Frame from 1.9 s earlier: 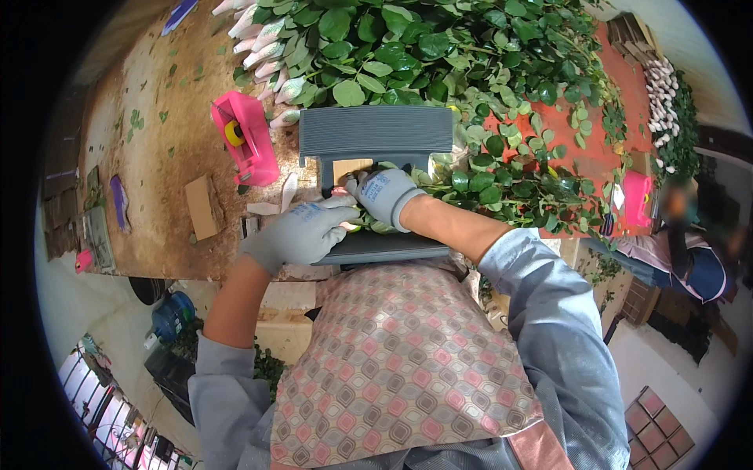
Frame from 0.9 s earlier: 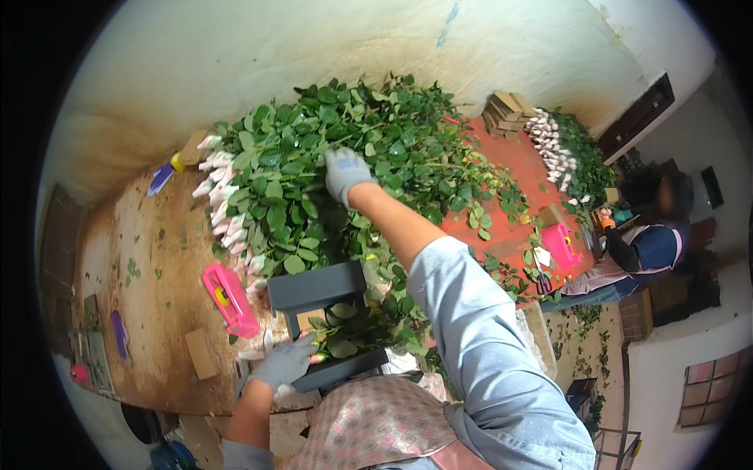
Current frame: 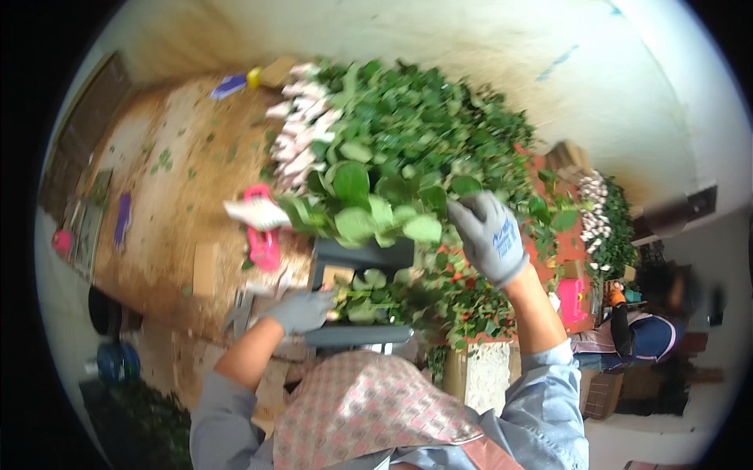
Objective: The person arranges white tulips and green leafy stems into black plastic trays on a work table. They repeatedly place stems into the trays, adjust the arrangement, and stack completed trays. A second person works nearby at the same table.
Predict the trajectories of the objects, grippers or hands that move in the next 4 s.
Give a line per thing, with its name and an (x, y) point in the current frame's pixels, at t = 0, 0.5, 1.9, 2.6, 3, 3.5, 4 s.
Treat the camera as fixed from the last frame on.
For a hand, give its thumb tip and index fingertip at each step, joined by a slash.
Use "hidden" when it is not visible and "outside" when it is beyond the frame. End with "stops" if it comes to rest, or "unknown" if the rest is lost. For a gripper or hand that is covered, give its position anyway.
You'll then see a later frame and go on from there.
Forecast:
pink rose with leafy stem: (400, 211) (400, 283) (394, 295) (404, 287) (408, 288) (408, 288) hidden
pink rose with leafy stem: hidden hidden hidden hidden (406, 149) (440, 108) (400, 279)
white mesh bud sleeve: (256, 213) (334, 277) hidden (261, 287) stops
white mesh bud sleeve: hidden hidden hidden hidden (317, 132) (344, 83) (332, 276)
left hand: (336, 318)/(340, 299) (326, 312)/(332, 306) (311, 302)/(322, 289) (326, 313)/(336, 294) (329, 310)/(337, 293) (332, 314)/(339, 293) (335, 316)/(337, 296)
right hand: (466, 225)/(449, 202) (432, 289)/(430, 279) (345, 289)/(339, 280) (413, 296)/(418, 283) (402, 169)/(400, 156) (466, 143)/(462, 131) (422, 286)/(422, 279)

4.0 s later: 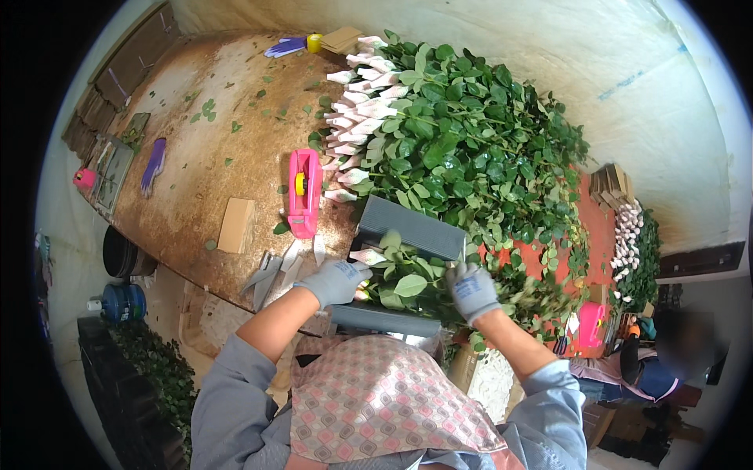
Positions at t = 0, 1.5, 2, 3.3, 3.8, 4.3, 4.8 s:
white mesh bud sleeve: (319, 249) (319, 249) (319, 249) (300, 296) hidden hidden hidden
white mesh bud sleeve: (291, 254) (291, 254) (291, 254) (297, 284) hidden hidden hidden
left hand: (363, 296)/(368, 276) (311, 247)/(312, 244) (354, 282)/(365, 268) (299, 304)/(294, 291) (237, 346)/(230, 329) (359, 357)/(370, 344) (355, 407)/(357, 399)
right hand: (456, 282)/(458, 274) (387, 259)/(384, 247) (380, 266)/(378, 249) (383, 311)/(386, 291) (382, 319)/(387, 309) (374, 332)/(381, 311) (404, 426)/(398, 415)

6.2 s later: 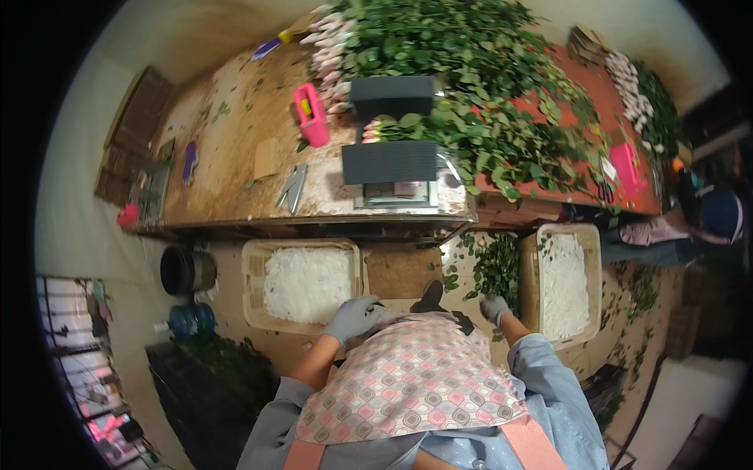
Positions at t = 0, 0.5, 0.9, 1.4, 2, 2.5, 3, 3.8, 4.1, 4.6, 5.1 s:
black corrugated wrapping sheet: hidden hidden (362, 226) (362, 226) (358, 228) (386, 244) (416, 262) (383, 263) (295, 206) (317, 9) (368, 62)
left hand: (380, 311)/(376, 299) (365, 358)/(361, 354) (377, 370)/(375, 369) (393, 371)/(391, 372) (397, 372)/(396, 375) (389, 373)/(386, 376) (368, 350)/(365, 347) (360, 289)/(368, 271) (287, 250)/(288, 252) (252, 100)/(256, 110) (336, 127)/(328, 132)
right hand: (483, 315)/(481, 310) (420, 288)/(425, 288) (389, 259)/(392, 250) (422, 227)/(430, 220) (421, 216)/(427, 215) (435, 211)/(439, 211) (415, 303)/(412, 296) (404, 271)/(396, 245) (330, 288)/(355, 237) (408, 79)/(404, 77) (424, 75)/(414, 75)

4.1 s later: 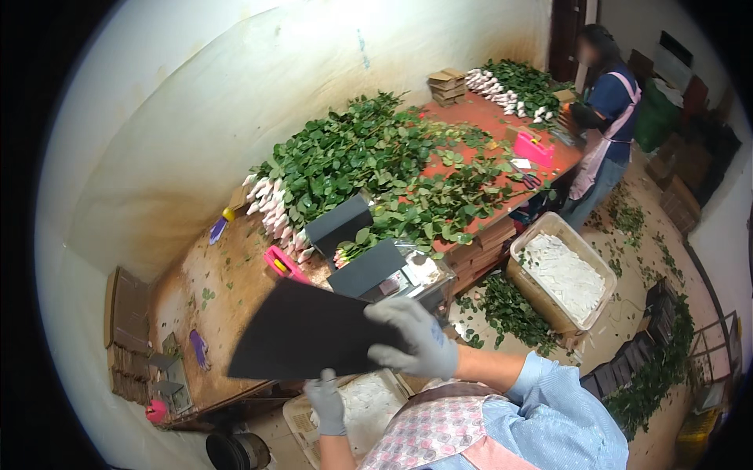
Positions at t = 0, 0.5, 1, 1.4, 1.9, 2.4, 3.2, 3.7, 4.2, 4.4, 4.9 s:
black corrugated wrapping sheet: (315, 333) (256, 177) (308, 205) (309, 221) (334, 209) (323, 234) (351, 213) (347, 206) (334, 210) (347, 232) (358, 246)
left hand: (326, 371)/(327, 373) (248, 261)/(254, 267) (312, 265)/(309, 272) (312, 279)/(312, 282) (339, 282)/(340, 285) (347, 290)/(343, 302) (358, 290)/(356, 301) stops
right hand: (375, 356)/(373, 308) (348, 200)/(344, 200) (353, 193)/(346, 197) (344, 212)/(341, 216) (366, 215)/(368, 221) (368, 229)/(365, 230) (377, 228)/(390, 229) (374, 227)/(390, 229) (350, 257)/(355, 249) (352, 266)/(352, 262) (359, 270)/(349, 260)

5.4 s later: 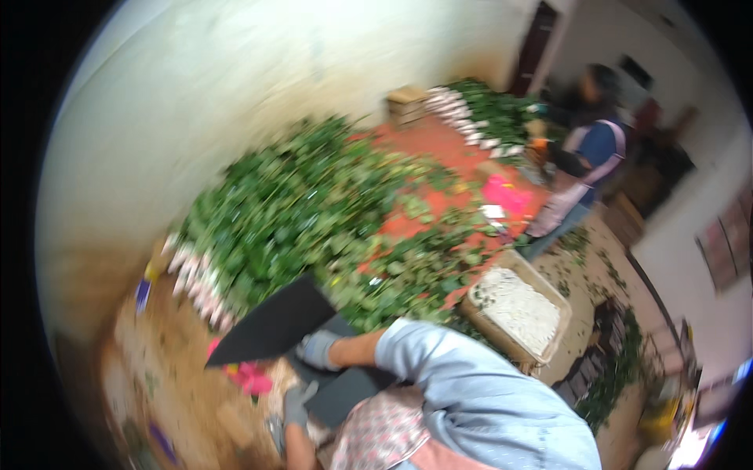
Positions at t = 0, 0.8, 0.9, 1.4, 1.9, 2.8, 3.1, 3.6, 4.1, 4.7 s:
black corrugated wrapping sheet: (288, 327) (294, 319) (301, 324) (300, 323) (298, 322) (299, 329) (294, 335) (295, 334) (303, 326) (309, 323)
left hand: (314, 384)/(314, 394) (294, 323)/(291, 332) (294, 321)/(292, 331) (281, 323)/(274, 322) (277, 343)/(270, 337) (305, 306)/(296, 317) (285, 312)/(292, 330) (292, 310)/(280, 328) (294, 332)/(288, 322) (294, 329)/(290, 326)
right hand: (310, 357)/(310, 353) (301, 361)/(295, 351) (303, 364)/(296, 353) (302, 361)/(297, 351) (303, 359)/(299, 350) (299, 368)/(291, 354) (303, 380)/(291, 367) (301, 383)/(290, 371) (304, 368)/(296, 357) (299, 354)/(298, 348)

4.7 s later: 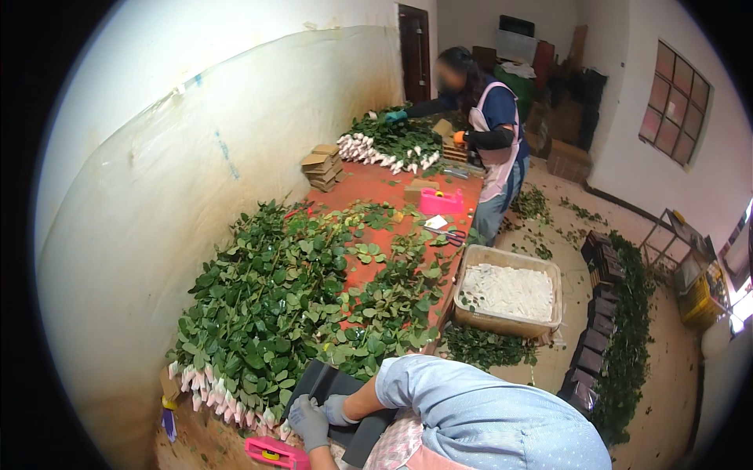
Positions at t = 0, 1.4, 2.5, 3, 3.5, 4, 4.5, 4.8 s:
left hand: (312, 400)/(307, 400) (325, 394)/(318, 392) (323, 390)/(317, 396) (327, 406)/(307, 396) (382, 439)/(357, 423) (380, 450)/(340, 428) outside (432, 438)/(415, 440)

